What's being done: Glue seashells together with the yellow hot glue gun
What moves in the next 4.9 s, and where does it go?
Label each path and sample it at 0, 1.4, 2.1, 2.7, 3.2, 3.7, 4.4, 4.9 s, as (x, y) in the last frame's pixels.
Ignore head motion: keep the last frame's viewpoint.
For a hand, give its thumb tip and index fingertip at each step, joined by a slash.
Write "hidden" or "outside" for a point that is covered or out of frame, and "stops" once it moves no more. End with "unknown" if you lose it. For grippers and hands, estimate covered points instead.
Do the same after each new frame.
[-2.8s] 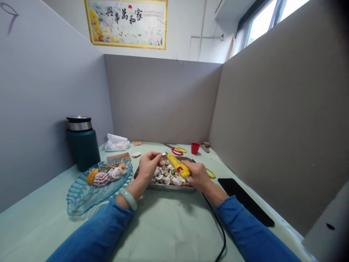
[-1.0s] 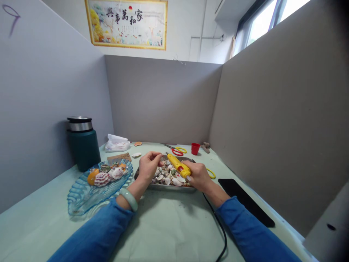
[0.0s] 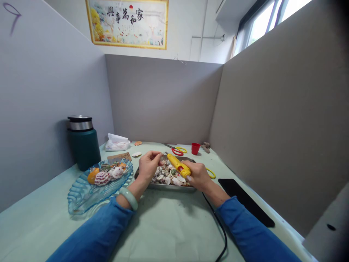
yellow hot glue gun: (179, 167) (184, 163) (178, 179) stops
small gray-green seashell: (173, 172) (173, 172) (172, 162) (170, 154) (172, 154) (170, 155) stops
left hand: (163, 154)/(162, 155) (161, 153)/(159, 154) (159, 152)/(158, 153) (159, 152)/(158, 153) (162, 152)/(161, 153) (166, 155)/(166, 154) (167, 157)/(170, 154) (167, 156)/(167, 156)
right hand: (186, 174)/(179, 167) (183, 169)/(182, 164) (171, 168)/(172, 169) (173, 157)/(169, 157) (174, 152)/(173, 153) (171, 154)/(171, 156) stops

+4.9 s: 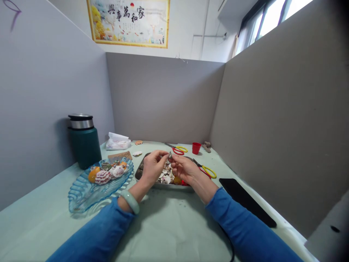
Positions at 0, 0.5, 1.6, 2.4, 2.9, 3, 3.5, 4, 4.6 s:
left hand: (167, 156)/(168, 155) (168, 156)/(168, 157) (167, 157)/(168, 157) (167, 158)/(169, 159) (168, 160)/(170, 162) (168, 160)/(170, 162) (166, 159)/(167, 160) stops

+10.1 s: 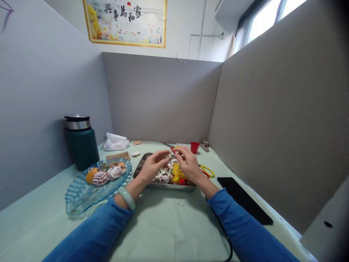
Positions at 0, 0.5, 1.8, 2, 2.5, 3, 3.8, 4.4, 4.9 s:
left hand: (170, 160)/(171, 153) (171, 161)/(171, 155) (171, 168)/(175, 163) (170, 167)/(175, 159) (170, 166)/(174, 158) (170, 166)/(173, 157) (171, 167)/(174, 158) (171, 165)/(172, 156) (169, 163)/(170, 154)
right hand: (176, 154)/(172, 151) (173, 162)/(170, 159) (173, 168)/(173, 168) (173, 165)/(173, 165) (172, 164)/(170, 165) (172, 163)/(172, 165) (172, 164)/(171, 165) (174, 162)/(172, 163) (172, 161)/(169, 160)

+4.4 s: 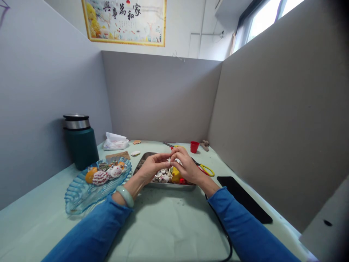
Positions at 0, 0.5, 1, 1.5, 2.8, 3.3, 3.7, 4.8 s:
left hand: (171, 164)/(172, 156) (169, 163)/(170, 153) (171, 165)/(173, 156) (172, 165)/(173, 157) (168, 156)/(169, 160) (170, 158)/(169, 162) (169, 159)/(168, 162) (169, 158)/(172, 164)

